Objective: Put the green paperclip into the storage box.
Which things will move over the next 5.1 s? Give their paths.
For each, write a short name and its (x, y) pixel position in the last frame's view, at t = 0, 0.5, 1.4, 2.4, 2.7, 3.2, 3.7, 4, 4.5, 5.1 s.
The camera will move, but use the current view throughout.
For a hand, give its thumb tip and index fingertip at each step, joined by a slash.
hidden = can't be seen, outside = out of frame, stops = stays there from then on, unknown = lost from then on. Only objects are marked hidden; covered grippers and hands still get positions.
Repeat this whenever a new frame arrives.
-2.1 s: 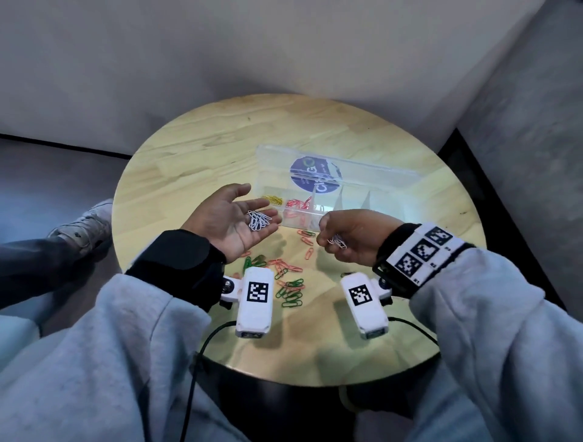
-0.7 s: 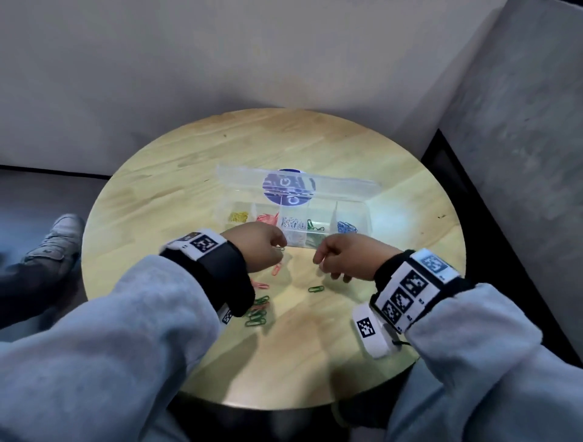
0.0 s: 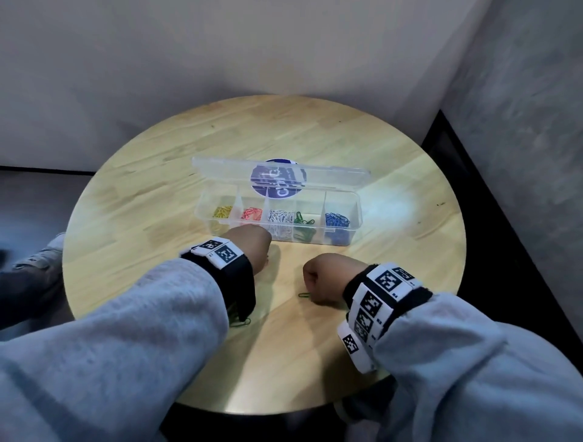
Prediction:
bunch of green paperclips: (242, 311) (242, 311) (242, 311) (242, 311) (243, 312) (247, 309) (272, 284) (273, 280) hidden hidden
left hand: (264, 255)/(261, 253) (198, 251)/(199, 243) (189, 201)/(217, 223) (184, 278)/(181, 278) (197, 288)/(189, 282) (191, 287)/(191, 287) (191, 293)/(192, 293) (190, 292)/(191, 292) (193, 254)/(198, 248) (211, 288)/(197, 277)
right hand: (317, 286)/(313, 290) (318, 273)/(297, 272) (234, 215)/(206, 248) (239, 301)/(249, 294) (239, 321)/(233, 305) (243, 319)/(239, 316) (255, 284)/(252, 276) (263, 271)/(253, 268) (237, 291)/(254, 288) (238, 296)/(242, 294)

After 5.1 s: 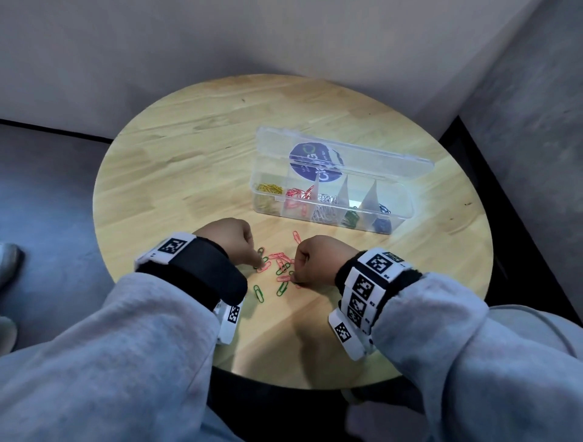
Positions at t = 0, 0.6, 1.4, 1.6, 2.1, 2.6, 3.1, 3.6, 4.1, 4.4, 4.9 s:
bunch of green paperclips: hidden hidden (318, 258) (310, 252) (318, 255) (327, 258) (335, 261) hidden hidden hidden (355, 280)
small bunch of green paperclips: (261, 256) (260, 260) (238, 230) (240, 229) (242, 236) (243, 244) (245, 252) hidden hidden hidden hidden
left hand: (264, 265)/(251, 252) (253, 260)/(257, 254) (251, 218)/(247, 221) (251, 219)/(246, 218) (264, 276)/(269, 263) (258, 279)/(259, 275) (256, 244)/(257, 243) (257, 254)/(268, 252) (256, 272)/(265, 277) (249, 287)/(264, 290) (282, 267)/(276, 255)
right hand: (292, 274)/(299, 272) (298, 274)/(307, 271) (306, 251)/(302, 246) (305, 243)/(296, 243) (277, 276)/(275, 270) (295, 274)/(295, 274) (324, 254)/(311, 255) (305, 278)/(304, 274) (315, 287)/(318, 284) (316, 280)/(323, 277) (336, 275)/(334, 269)

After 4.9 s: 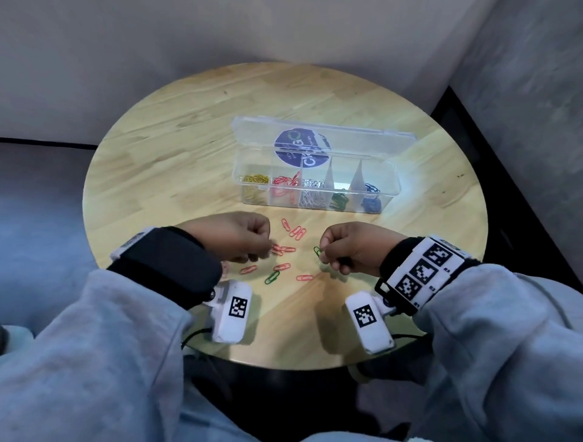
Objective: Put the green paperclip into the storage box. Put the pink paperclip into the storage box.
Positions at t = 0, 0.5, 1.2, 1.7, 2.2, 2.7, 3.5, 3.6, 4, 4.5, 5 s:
bunch of green paperclips: (344, 262) (342, 257) (349, 237) (364, 202) (350, 179) (343, 192) stops
small bunch of green paperclips: hidden (256, 237) hidden hidden hidden (343, 176) (343, 187) stops
green paperclip: hidden hidden hidden hidden hidden (372, 305) (372, 315) (370, 305) (367, 174) hidden hidden
left hand: (269, 255)/(260, 243) (266, 232)/(273, 223) (270, 275)/(265, 270) (278, 267)/(270, 270) (329, 176)/(322, 176) (352, 161)/(363, 147) (215, 265)/(204, 258) (216, 280)/(200, 272) (219, 284)/(205, 279) (233, 278)/(221, 275) (236, 278)/(230, 278)
right hand: (326, 258)/(322, 252) (332, 250)/(321, 250) (343, 228)/(333, 221) (372, 209)/(348, 193) (362, 171)/(354, 161) (378, 207)/(372, 197) (375, 303)/(383, 301) (377, 293)/(381, 295) (372, 177)/(378, 179) (303, 266)/(296, 247) (302, 273)/(306, 274)

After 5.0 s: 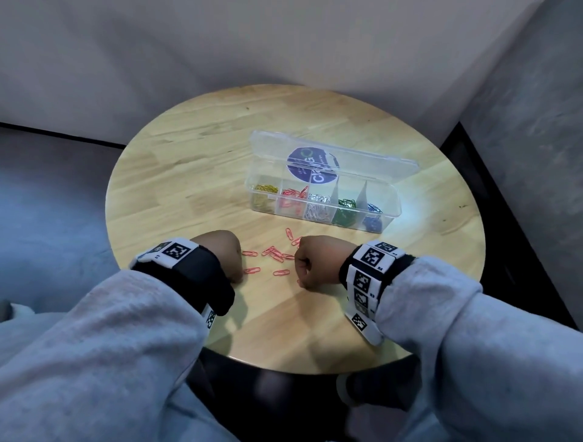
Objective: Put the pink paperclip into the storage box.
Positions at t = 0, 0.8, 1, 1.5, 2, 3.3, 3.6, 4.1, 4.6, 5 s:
bunch of pink paperclips: hidden hidden hidden hidden (303, 257) hidden hidden hidden (307, 266) (330, 249)
left hand: (237, 278)/(231, 277) (235, 186)/(239, 196) (224, 235)/(224, 234) (221, 252)/(224, 248) (228, 253)/(227, 255) (254, 279)/(251, 253) (253, 272)/(250, 257) (252, 265)/(247, 259) (258, 267)/(253, 266) (253, 225)/(250, 219)
right hand: (299, 281)/(303, 282) (301, 241)/(300, 242) (283, 272)/(291, 247) (285, 267)/(289, 271) (308, 262)/(308, 260) (311, 245)/(285, 230) (305, 243)/(291, 231) (299, 243)/(298, 239) (306, 266)/(311, 265) (323, 240)/(320, 236)

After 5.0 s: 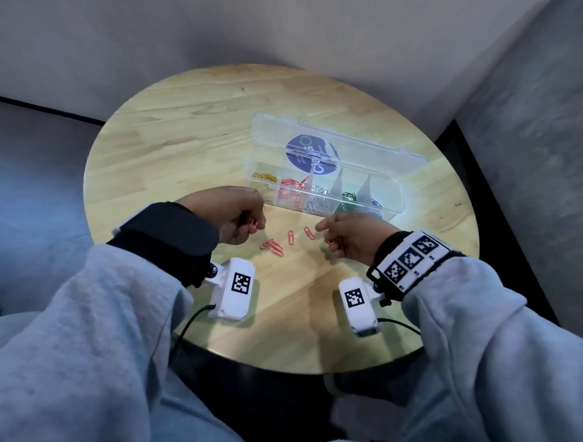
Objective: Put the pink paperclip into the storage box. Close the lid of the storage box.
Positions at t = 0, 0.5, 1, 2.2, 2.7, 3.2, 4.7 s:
bunch of pink paperclips: (252, 223) (243, 214) hidden hidden hidden (237, 202) (312, 185)
bunch of pink paperclips: (333, 244) hidden hidden (320, 235) (297, 246) (274, 255) (312, 185)
left hand: (254, 217)/(253, 210) (255, 207)/(257, 199) (262, 244)/(260, 239) (260, 265)/(261, 259) (270, 248)/(264, 247) (246, 193)/(246, 193) (320, 156)/(311, 162)
right hand: (326, 235)/(324, 231) (309, 226)/(325, 238) (288, 238)/(306, 242) (311, 241)/(306, 228) (299, 238)/(312, 237) (274, 252)/(282, 254) (381, 149)/(368, 142)

